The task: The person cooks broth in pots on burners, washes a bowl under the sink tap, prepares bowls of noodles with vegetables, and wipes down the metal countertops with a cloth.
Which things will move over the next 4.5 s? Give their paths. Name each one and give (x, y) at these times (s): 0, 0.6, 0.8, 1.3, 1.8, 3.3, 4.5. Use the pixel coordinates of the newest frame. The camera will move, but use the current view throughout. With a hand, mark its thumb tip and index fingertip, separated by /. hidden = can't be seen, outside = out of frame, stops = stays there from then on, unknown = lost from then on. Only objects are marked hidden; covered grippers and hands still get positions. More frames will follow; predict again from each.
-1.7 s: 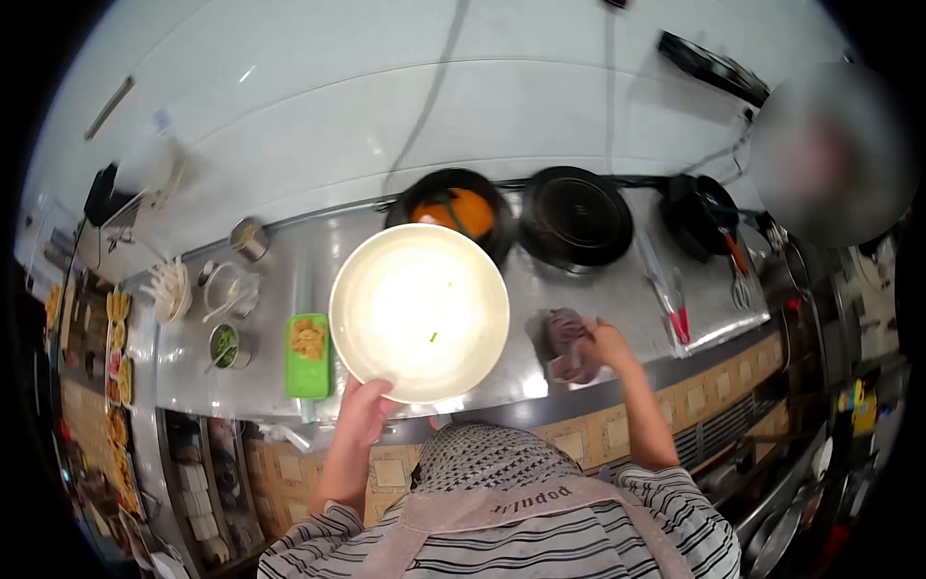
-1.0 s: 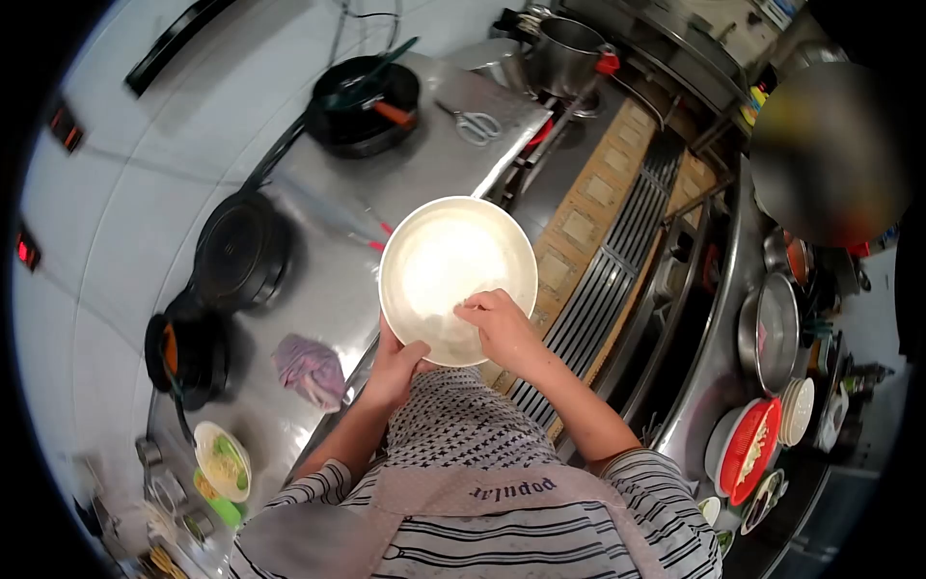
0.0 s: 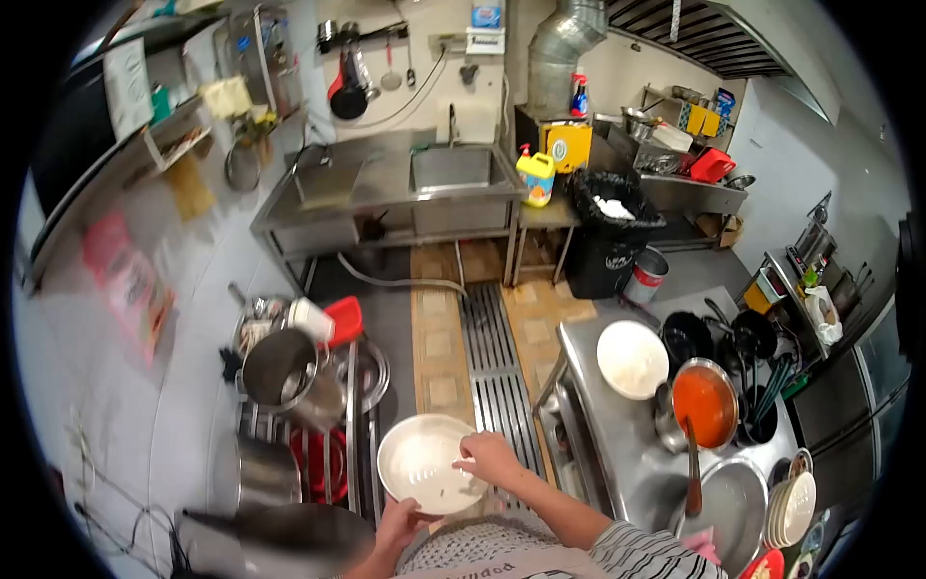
large white bowl: (433, 463) (422, 264) (415, 200) (437, 162) (438, 148) (451, 151) (448, 147)
left hand: (417, 506)/(408, 476) (397, 268)/(401, 278) (399, 208)/(398, 208) (438, 168)/(429, 175) (445, 154)/(439, 161) (445, 148)/(441, 156) (452, 149)/(445, 157)
right hand: (458, 465)/(462, 453) (524, 311)/(531, 308) (515, 253)/(527, 256) (464, 143)/(463, 143) (421, 143)/(420, 143) (465, 147)/(462, 155) (463, 143)/(463, 147)

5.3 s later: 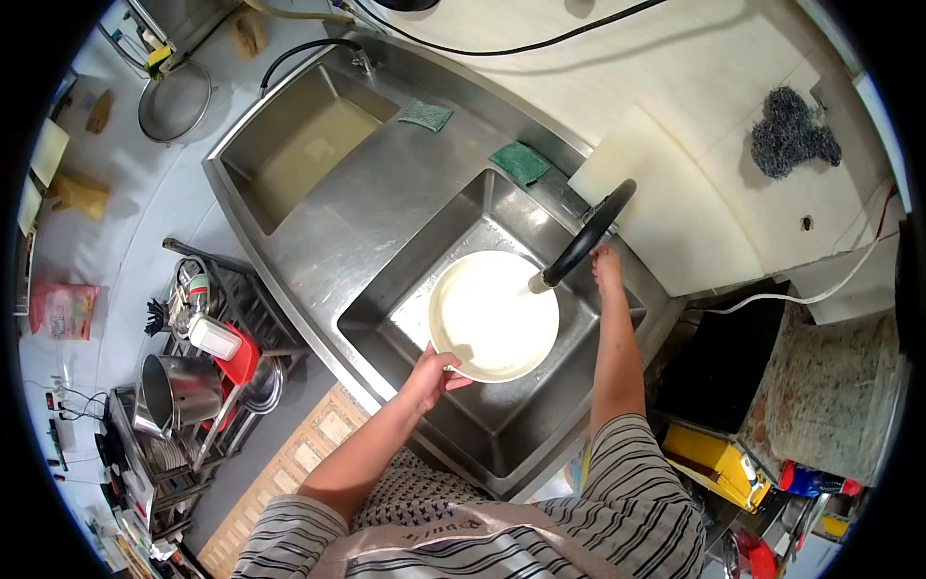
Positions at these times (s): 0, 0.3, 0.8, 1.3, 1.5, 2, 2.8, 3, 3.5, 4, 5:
large white bowl: (493, 316) (494, 321) (491, 335) (482, 341) (481, 341) (482, 341) (491, 334) (492, 334) (493, 331) (501, 316) (402, 362)
left hand: (459, 363)/(453, 337) (459, 367)/(452, 339) (456, 376)/(451, 348) (451, 381)/(443, 356) (451, 380)/(444, 356) (452, 378)/(448, 355) (457, 373)/(453, 351) (458, 373)/(452, 352) (458, 369)/(455, 351) (466, 358)/(460, 335) (362, 412)/(372, 384)
right hand: (600, 242)/(591, 254) (600, 242)/(592, 255) (601, 244)/(591, 255) (601, 243)/(592, 254) (601, 242)/(592, 253) (603, 244)/(594, 253) (601, 246)/(591, 255) (601, 243)/(591, 253) (600, 252)/(595, 250) (603, 244)/(595, 248) (532, 372)/(540, 353)

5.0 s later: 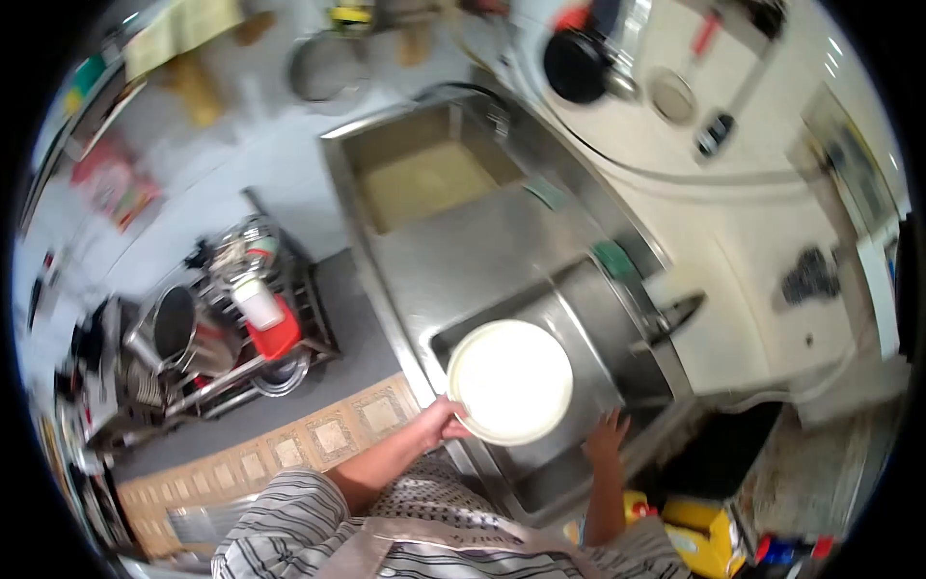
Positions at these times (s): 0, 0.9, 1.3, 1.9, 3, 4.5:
large white bowl: (509, 382) (130, 449) (94, 446) (80, 470) hidden (50, 393)
left hand: (463, 416)/(467, 396) (142, 472)/(153, 465) (117, 519)/(122, 524) (95, 499)/(102, 503) unknown
right hand: (586, 423)/(593, 410) (162, 436)/(166, 431) (108, 426)/(112, 428) (85, 452)/(89, 453) (76, 432)/(73, 422) (59, 419)/(55, 410)

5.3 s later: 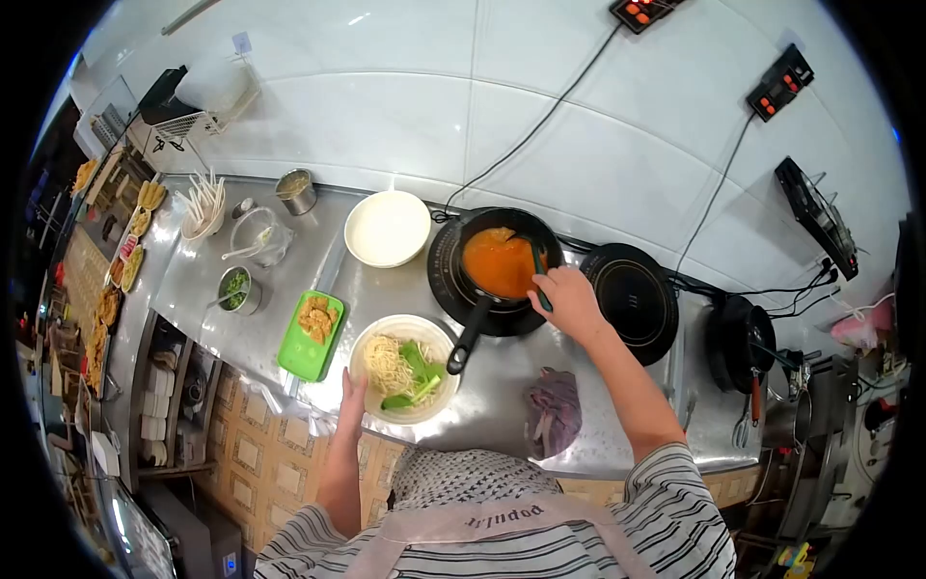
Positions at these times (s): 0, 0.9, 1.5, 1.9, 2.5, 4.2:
purple cloth: (553, 411) (553, 411) (563, 426) (595, 447) stops
dark green ladle: (538, 271) (507, 279) (482, 253) stops
left hand: (365, 378)/(349, 373) (395, 398)/(387, 385) (555, 439)/(568, 406) (585, 460)/(602, 441) (672, 535)/(683, 528) (742, 570)/(738, 566)
right hand: (539, 294)/(544, 286) (528, 337)/(517, 317) (539, 502)/(555, 490) (583, 564)/(589, 558) outside unknown

